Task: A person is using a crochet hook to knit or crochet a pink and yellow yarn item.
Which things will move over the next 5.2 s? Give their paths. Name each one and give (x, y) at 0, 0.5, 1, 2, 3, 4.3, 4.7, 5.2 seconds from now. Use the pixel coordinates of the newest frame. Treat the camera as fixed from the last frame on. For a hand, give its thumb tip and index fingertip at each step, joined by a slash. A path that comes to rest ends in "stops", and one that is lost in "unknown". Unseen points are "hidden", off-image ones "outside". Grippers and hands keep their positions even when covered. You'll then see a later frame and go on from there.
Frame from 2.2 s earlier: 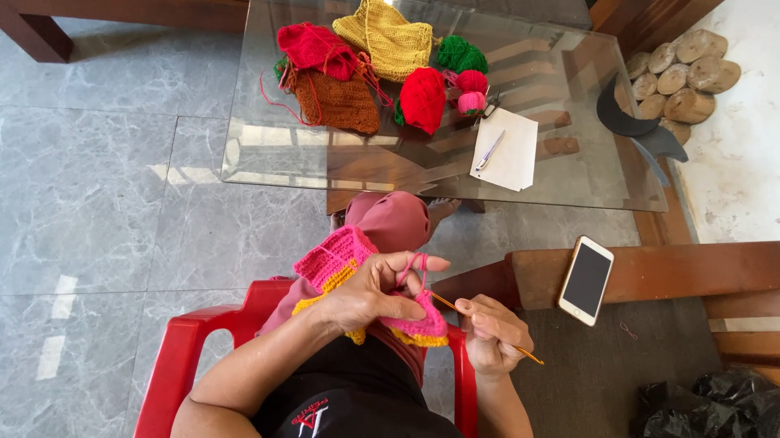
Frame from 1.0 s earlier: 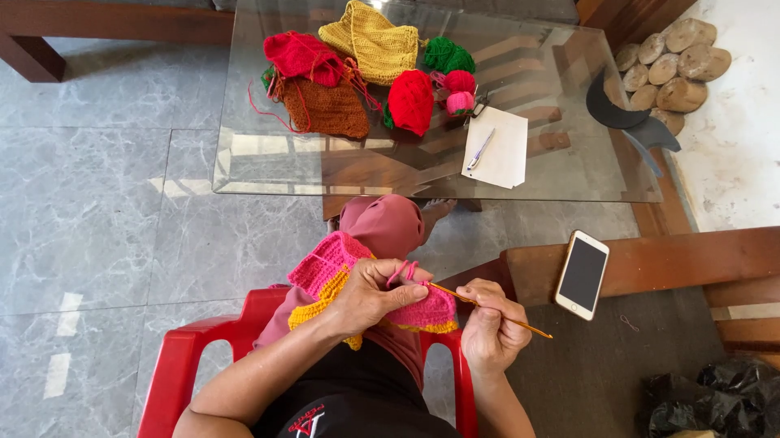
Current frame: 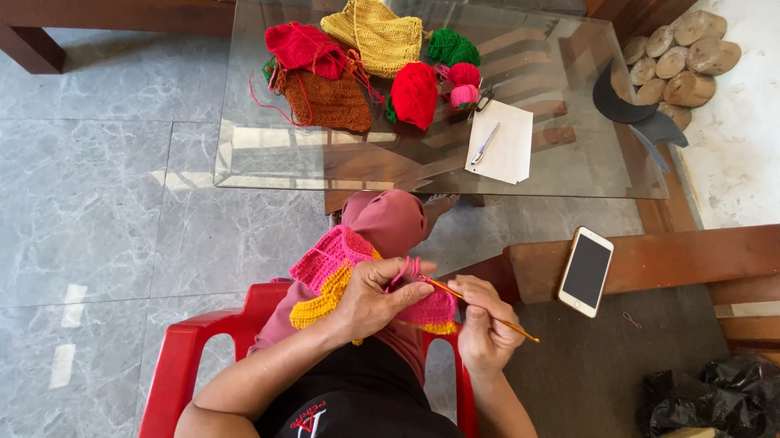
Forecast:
gold crochet hook: (478, 308) (467, 280) (458, 263) (485, 267) (476, 277) (438, 309) (466, 339) (487, 307)
pink and yellow crochet piece: (360, 287) (360, 292) (362, 295) (374, 293) (360, 292) (344, 294) (345, 297) (354, 296)
left hand: (429, 289)/(434, 268) (412, 283)/(369, 206) (402, 273)/(356, 189) (383, 225)/(377, 223) (436, 304)/(417, 216) (421, 293)/(415, 228) (415, 287)/(419, 233) (409, 288)/(428, 251)
right hand: (472, 307)/(466, 297) (465, 272)/(450, 269) (455, 257)/(440, 251) (488, 259)/(471, 254) (491, 274)/(476, 270) (431, 319)/(428, 302) (460, 339)/(456, 322) (488, 306)/(476, 300)

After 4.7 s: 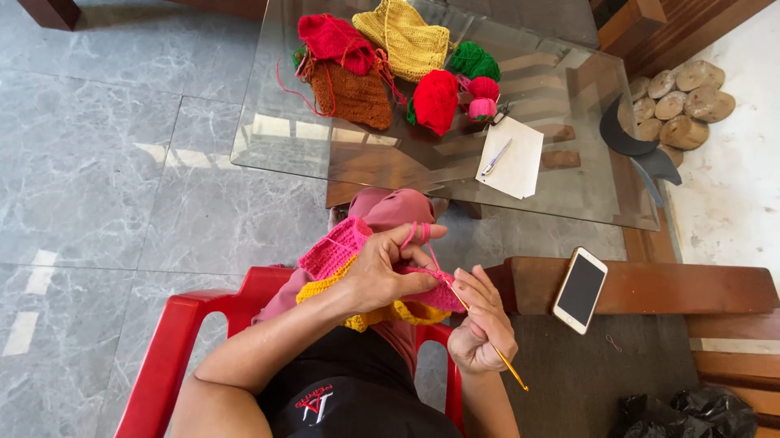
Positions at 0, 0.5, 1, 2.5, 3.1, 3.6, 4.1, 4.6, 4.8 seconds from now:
gold crochet hook: (485, 333) (505, 307) (501, 291) hidden (513, 297) (468, 288) (482, 307) (500, 327) (498, 329)
pink and yellow crochet piece: (369, 282) (377, 283) (397, 292) (376, 284) (381, 288) (371, 279) (382, 286) stops
left hand: (438, 280)/(445, 230) (432, 280)/(454, 248) (417, 260)/(399, 257) (453, 285)/(429, 203) (439, 280)/(446, 218) (461, 285)/(451, 216) (435, 273)/(441, 222) (416, 284)/(447, 253) (440, 289)/(455, 248)
right hand: (479, 333)/(476, 317) (507, 305)/(495, 299) (515, 287)/(495, 289) (465, 281)/(459, 272) (518, 300)/(497, 290) (450, 277)/(454, 267) (480, 308)/(477, 298) (495, 322)/(490, 312) (491, 325)/(484, 313)

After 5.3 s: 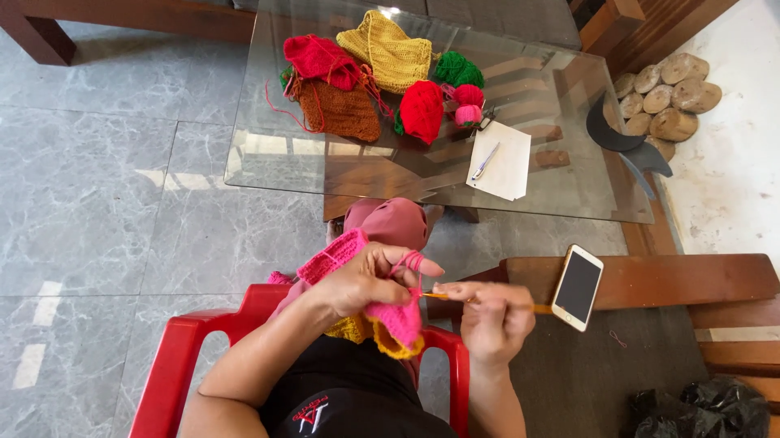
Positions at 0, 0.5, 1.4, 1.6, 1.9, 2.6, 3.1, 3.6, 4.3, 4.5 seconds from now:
gold crochet hook: (490, 303) (471, 284) (473, 260) (473, 264) (477, 267) (473, 284) (489, 308) (479, 286) (482, 266) (487, 266)
pink and yellow crochet piece: (366, 299) (373, 291) (384, 295) (385, 295) (381, 293) (375, 291) (373, 293) (374, 291) (388, 297) (392, 297)
left hand: (412, 298)/(438, 275) (436, 281)/(440, 233) (414, 247)/(403, 243) (402, 239)/(392, 251) (432, 301)/(427, 212) (425, 270)/(423, 227) (418, 265)/(421, 232) (438, 275)/(438, 241) (406, 253)/(400, 275) (404, 290)/(431, 229)
right hand: (494, 301)/(484, 295) (467, 281)/(458, 276) (481, 252)/(469, 259) (484, 257)/(473, 264) (482, 260)/(468, 265) (476, 290)/(459, 275) (486, 307)/(481, 294) (477, 283)/(465, 277) (494, 259)/(480, 264) (500, 261)/(486, 263)

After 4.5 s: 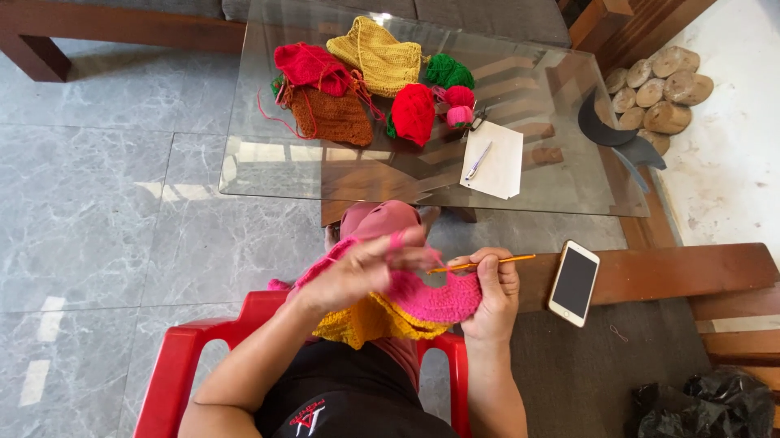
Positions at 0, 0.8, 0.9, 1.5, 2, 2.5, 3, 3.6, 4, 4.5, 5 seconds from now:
gold crochet hook: (480, 264) (485, 268) (484, 268) (479, 285) (458, 301) (446, 293) (482, 284) (472, 266) (471, 267) (454, 280) (472, 267)
pink and yellow crochet piece: (386, 299) (373, 293) (371, 292) (367, 291) (359, 290) (357, 297) (365, 295) (374, 295) (372, 293) (363, 295) (381, 299)
left hand: (396, 291)/(421, 230) (434, 292)/(438, 243) (426, 292)/(438, 250) (412, 294)/(439, 256) (409, 286)/(431, 251) (424, 278)/(423, 235) (412, 284)/(419, 257) (409, 268)/(412, 217) (408, 284)/(405, 206) (425, 277)/(418, 207) (367, 231)/(371, 241)
right hand: (492, 259)/(479, 262) (499, 262)/(481, 265) (497, 263)/(480, 266) (471, 281)/(459, 283) (445, 296)/(438, 287) (435, 297)/(431, 281) (489, 287)/(472, 282) (481, 261)/(468, 266) (472, 262)/(461, 264) (434, 271)/(429, 266) (470, 263)/(460, 268)

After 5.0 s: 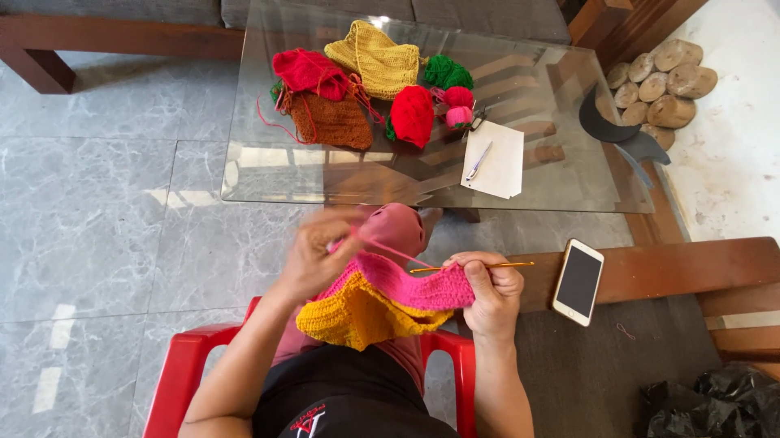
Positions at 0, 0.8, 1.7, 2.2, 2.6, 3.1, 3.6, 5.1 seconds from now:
gold crochet hook: (473, 266) hidden (487, 290) (453, 282) (458, 279) (444, 268) (458, 277) (484, 315)
pink and yellow crochet piece: (383, 301) (367, 301) (370, 306) (370, 302) (366, 295) (379, 305) (370, 296) (367, 302)
left hand: (366, 233)/(371, 242) (431, 295)/(397, 207) (419, 302)/(429, 226) (429, 287)/(401, 207) (432, 278)/(417, 223) (392, 245)/(381, 250) (428, 294)/(396, 211) (406, 289)/(422, 238)
right hand: (470, 263)/(461, 268) (447, 288)/(438, 292) (485, 287)/(476, 289) (448, 282)/(434, 277) (438, 274)/(430, 271) (440, 262)/(428, 269) (455, 273)/(444, 271) (477, 314)/(469, 302)

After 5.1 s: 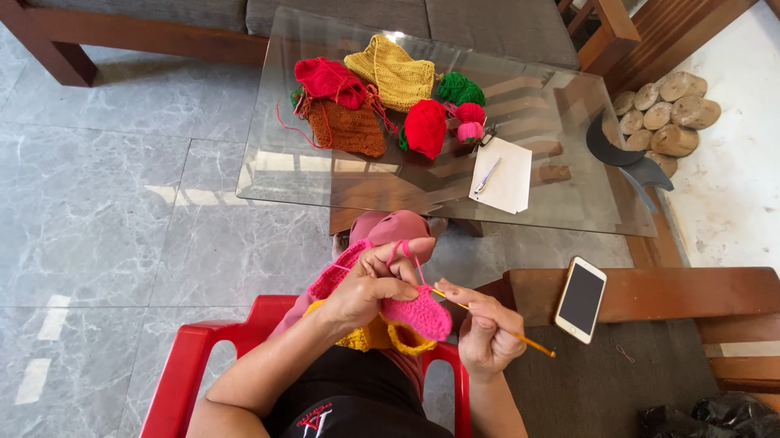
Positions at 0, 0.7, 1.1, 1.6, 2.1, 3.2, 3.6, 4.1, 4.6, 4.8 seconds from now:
gold crochet hook: (491, 321) (486, 328) (489, 321) (488, 322) (471, 287) (412, 216) (415, 218) (412, 200) (439, 203) (486, 256)
pink and yellow crochet piece: (377, 304) (366, 312) (365, 313) (367, 312) (378, 301) (383, 293) (380, 296) (380, 283) (391, 282) (392, 296)
left hand: (415, 293)/(433, 245) (408, 316)/(447, 267) (400, 315)/(447, 277) (399, 306)/(445, 277) (447, 301)/(442, 238) (403, 233)/(408, 233) (404, 235)/(411, 236) (398, 222)/(406, 220) (418, 224)/(427, 226) (444, 264)/(442, 273)
right hand: (485, 320)/(477, 309) (479, 326)/(468, 318) (484, 322)/(470, 315) (481, 323)/(473, 315) (459, 284)/(449, 282) (463, 350)/(469, 344) (438, 311)/(444, 312) unknown

